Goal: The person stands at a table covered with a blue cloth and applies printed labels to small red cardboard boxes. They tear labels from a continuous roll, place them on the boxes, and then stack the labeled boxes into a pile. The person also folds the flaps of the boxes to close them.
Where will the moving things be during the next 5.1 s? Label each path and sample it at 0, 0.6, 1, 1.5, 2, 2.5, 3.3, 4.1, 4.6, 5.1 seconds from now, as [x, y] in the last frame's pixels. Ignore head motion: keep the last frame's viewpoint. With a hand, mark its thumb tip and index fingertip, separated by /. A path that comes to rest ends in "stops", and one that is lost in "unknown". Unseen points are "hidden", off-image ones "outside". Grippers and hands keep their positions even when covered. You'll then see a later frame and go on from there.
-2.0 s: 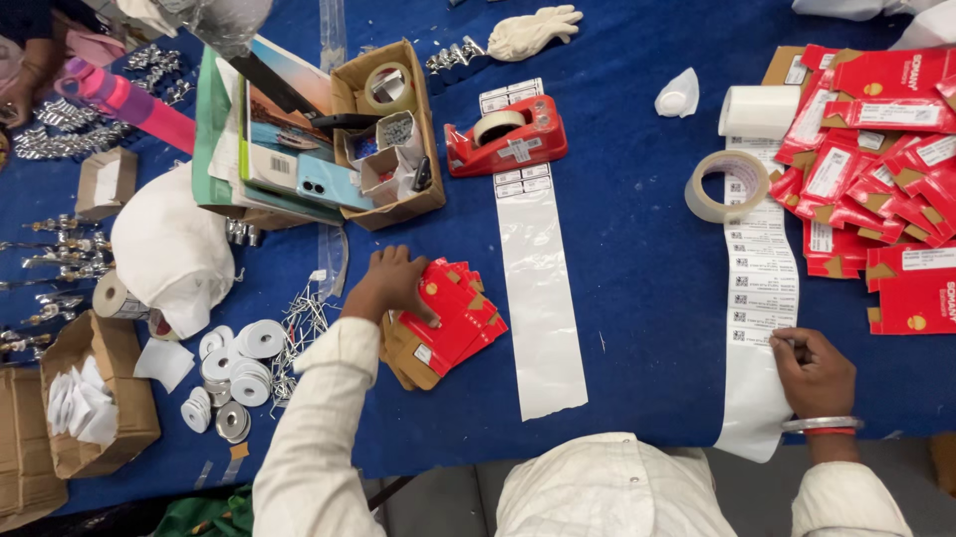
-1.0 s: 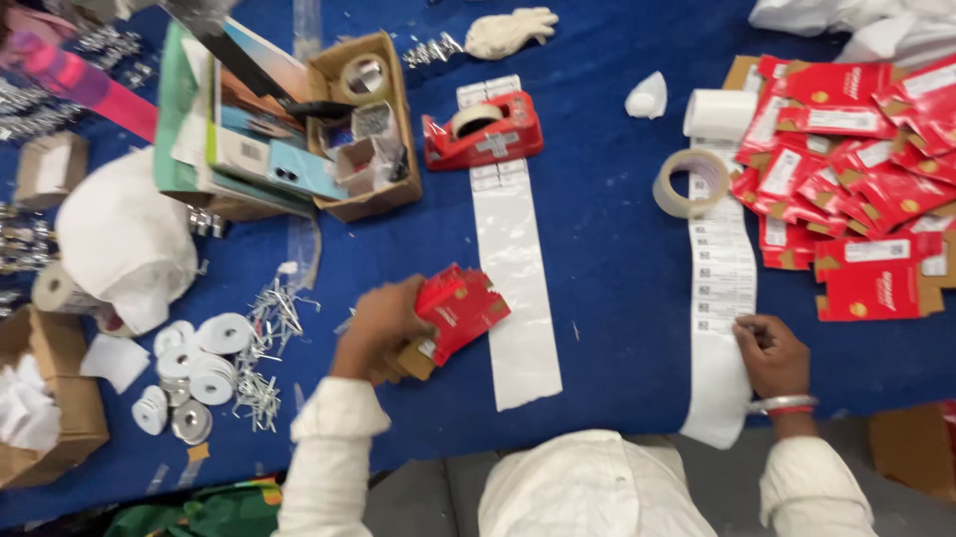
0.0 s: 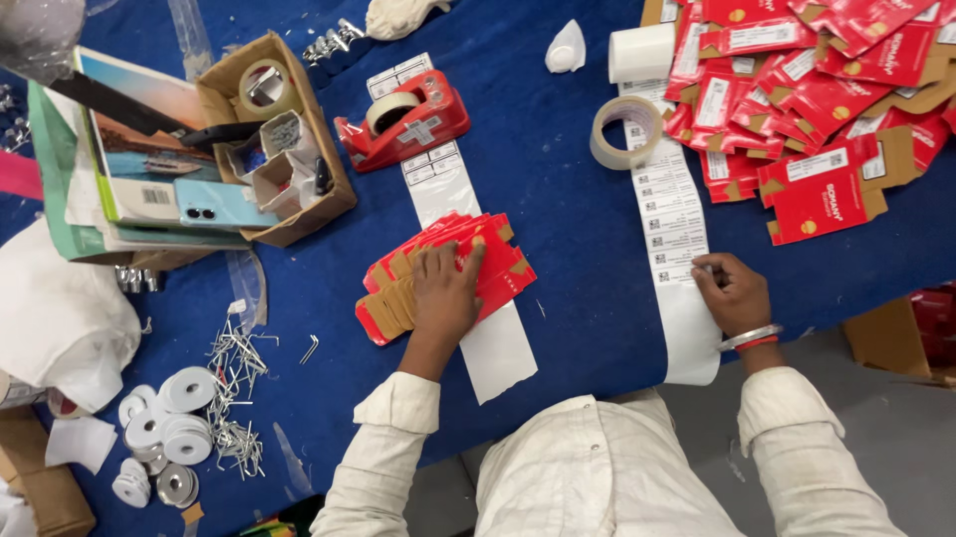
flat red cardboard box: [490, 272] [634, 267] [624, 245] [616, 252] [612, 266] [605, 271] [602, 273] [545, 288] [526, 295] [544, 295]
small white printed label: hidden hidden hidden hidden hidden hidden [676, 302] [590, 329] [578, 320] [574, 329]
left hand: [474, 296]/[476, 243] [582, 336]/[565, 276] [594, 338]/[572, 270] [596, 339]/[573, 273] [593, 343]/[571, 275] [595, 345]/[572, 277] [594, 343]/[571, 276] [574, 359]/[568, 275] [578, 358]/[565, 280] [554, 324]/[560, 286]
right hand: [695, 271]/[699, 260] [691, 284]/[685, 262] [696, 286]/[695, 280] [690, 296]/[701, 279] [687, 300]/[700, 275] [686, 299]/[704, 298] [696, 304]/[700, 294] [594, 332]/[597, 293] [563, 331]/[567, 269] [591, 300]/[604, 288]

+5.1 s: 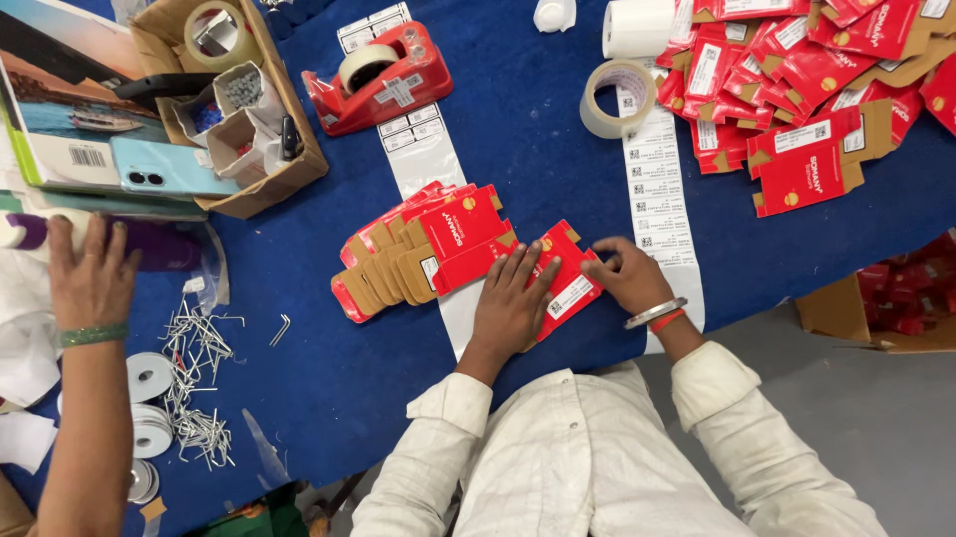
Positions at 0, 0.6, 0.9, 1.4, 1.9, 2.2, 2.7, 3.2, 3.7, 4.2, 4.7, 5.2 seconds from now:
flat red cardboard box: [556, 280] outside outside outside outside hidden hidden hidden hidden hidden hidden hidden
flat red cardboard box: hidden [478, 228] [493, 234] [582, 265] [576, 267] [568, 269] [557, 266] [558, 265] [638, 189] outside outside hidden
flat red cardboard box: hidden hidden hidden hidden hidden hidden hidden hidden [489, 239] [516, 256] [537, 268] [528, 271]
small white printed label: [569, 297] [762, 72] hidden hidden hidden hidden hidden hidden hidden hidden hidden hidden
small white printed label: hidden hidden hidden [671, 243] [680, 262] [588, 305] [571, 292] [569, 287] [653, 213] hidden hidden hidden
small white printed label: hidden hidden hidden hidden hidden hidden hidden hidden hidden hidden [672, 226] [602, 297]
left hand: [549, 293]/[556, 255] [486, 266]/[466, 195] [494, 281]/[492, 200] [589, 304]/[574, 242] [585, 311]/[568, 243] [583, 307]/[556, 239] [559, 329]/[534, 250] [549, 290]/[531, 250] [511, 264]/[481, 214] [527, 292]/[520, 230] [554, 306]/[534, 239] [546, 316]/[515, 243]
right hand: [587, 267]/[599, 254] [771, 180]/[745, 175] [686, 249]/[696, 212] [686, 243]/[687, 229] [691, 275]/[702, 271] [596, 297]/[606, 293] [572, 289]/[583, 277] [582, 270]/[609, 239] [699, 189]/[689, 205] [685, 224]/[694, 192] [688, 225]/[690, 216] [624, 290]/[625, 282]

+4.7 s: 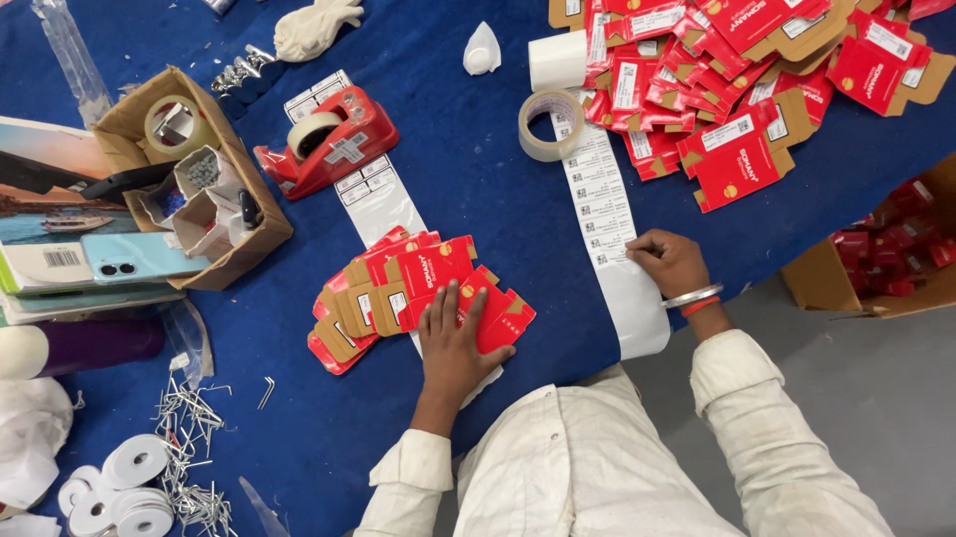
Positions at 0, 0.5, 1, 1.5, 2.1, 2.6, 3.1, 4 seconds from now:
flat red cardboard box: [490, 316] [484, 320] [478, 319] [473, 322] [555, 242] hidden hidden hidden
flat red cardboard box: [430, 277] [430, 277] [430, 277] [430, 277] [426, 281] [439, 273] [507, 292] [504, 286]
small white printed label: [615, 255] [555, 338] [497, 343] [493, 336] [568, 267] hidden hidden hidden
small white printed label: hidden hidden hidden hidden hidden hidden [599, 255] [510, 312]
left hand: [513, 351]/[483, 289] [509, 361]/[467, 294] [505, 373]/[470, 293] [471, 334]/[459, 296] [440, 312]/[408, 261] [443, 322]/[421, 250] [517, 340]/[494, 283] [515, 335]/[478, 278]
right hand: [630, 252]/[631, 243] [574, 328]/[574, 320] [496, 340]/[504, 324] [498, 308]/[505, 277] [596, 250]/[595, 254] [615, 244]/[621, 211] [613, 249]/[614, 242] [513, 312]/[524, 296]

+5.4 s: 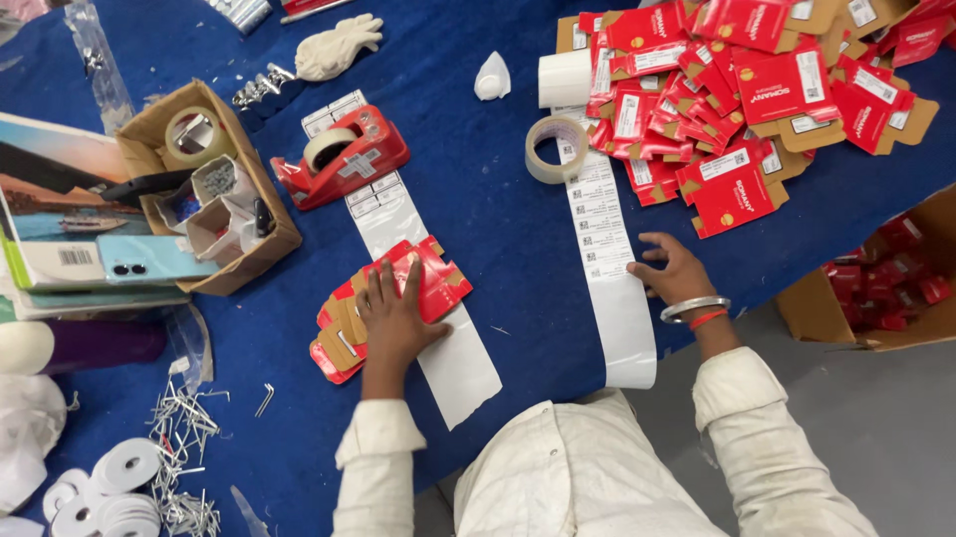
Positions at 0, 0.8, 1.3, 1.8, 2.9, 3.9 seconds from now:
flat red cardboard box: [423, 291] [521, 306] [526, 312] [520, 311] [697, 108] [697, 108]
flat red cardboard box: hidden hidden hidden hidden [427, 287] [512, 314]
small white printed label: hidden [607, 272] [581, 297] [516, 334] [668, 98] [668, 98]
left hand: [450, 326]/[420, 257] [534, 356]/[505, 284] [534, 364]/[499, 290] [534, 368]/[499, 291] [450, 327]/[422, 261] [530, 360]/[500, 296]
right hand: [630, 268]/[644, 239] [622, 273]/[620, 265] [627, 315]/[632, 307] [532, 338]/[544, 319] [634, 250]/[642, 235] [623, 264]/[624, 253]

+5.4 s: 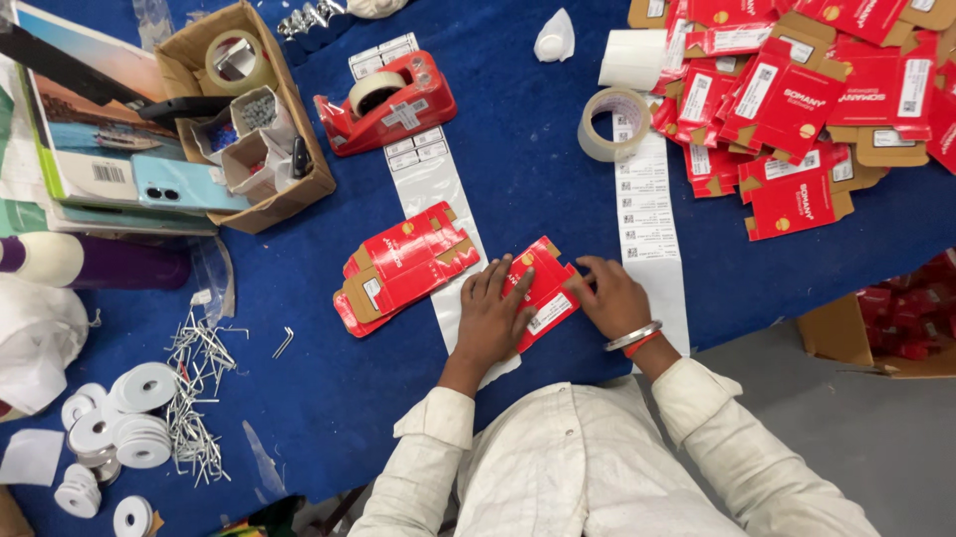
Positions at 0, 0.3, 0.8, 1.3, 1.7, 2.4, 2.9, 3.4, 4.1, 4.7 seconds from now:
flat red cardboard box: hidden hidden [441, 242] [458, 254] [456, 251] [558, 285] [555, 283] [558, 296] hidden hidden
flat red cardboard box: hidden hidden hidden hidden hidden [447, 255] [447, 255] [447, 255] [484, 242] [563, 274]
small white printed label: hidden hidden hidden [651, 242] [648, 274] [581, 313] [567, 309] [563, 319] hidden hidden
left hand: [534, 310]/[530, 270] [514, 295]/[511, 265] [445, 295]/[413, 218] [474, 280]/[437, 228] [485, 289]/[448, 231] [568, 342]/[556, 271] [572, 341]/[555, 271] [536, 295]/[538, 264] [495, 286]/[466, 226] [564, 323]/[544, 266]
right hand: [564, 282]/[581, 259] [567, 296]/[589, 305] [674, 241]/[686, 208] [669, 243]/[672, 235] [665, 288]/[665, 282] [589, 306]/[598, 300] [564, 312]/[584, 271] [582, 290]/[592, 302] [665, 253]/[668, 232] [669, 247]/[669, 238]

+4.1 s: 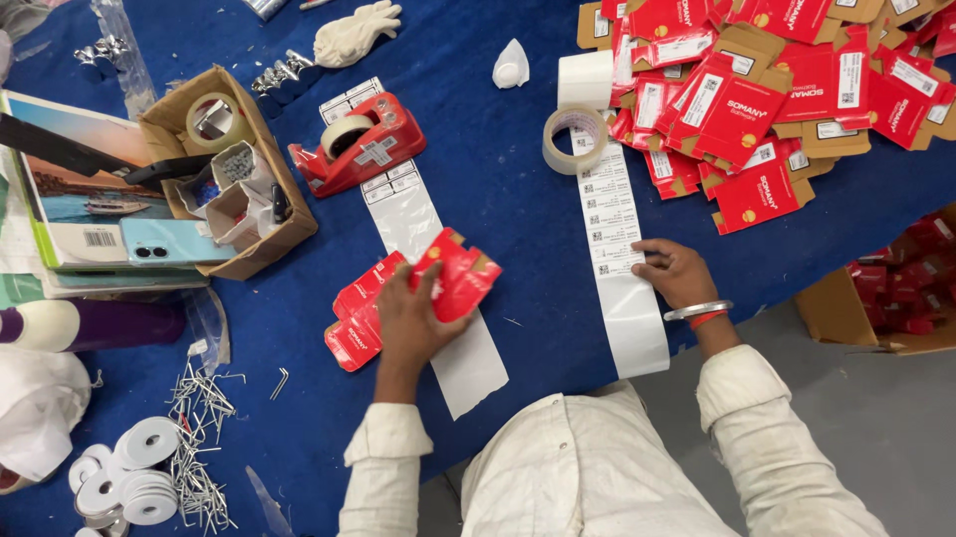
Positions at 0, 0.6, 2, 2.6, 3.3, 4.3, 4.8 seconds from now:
stack of flat red boxes: [369, 313] [369, 313] [369, 313] [369, 313] [390, 295] [393, 309] [393, 309]
flat red cardboard box: [450, 280] [524, 304] [489, 324] [534, 312] [730, 156] stops
flat red cardboard box: hidden hidden hidden hidden [404, 287] [526, 298] [524, 296]
small white printed label: hidden [617, 267] [467, 354] [538, 337] [748, 153] stops
small white printed label: hidden hidden hidden hidden [606, 259] [610, 275] [539, 318]
left hand: [470, 319]/[435, 264] [541, 348]/[514, 294] [520, 343]/[504, 298] [453, 316]/[431, 288] [419, 324]/[390, 289] [538, 345]/[511, 289] [540, 347]/[504, 286]
right hand: [633, 268]/[634, 246] [637, 261]/[636, 253] [537, 319]/[550, 279] [577, 310]/[590, 318] [616, 262]/[618, 240] [619, 285]/[622, 278] [540, 315]/[554, 305]

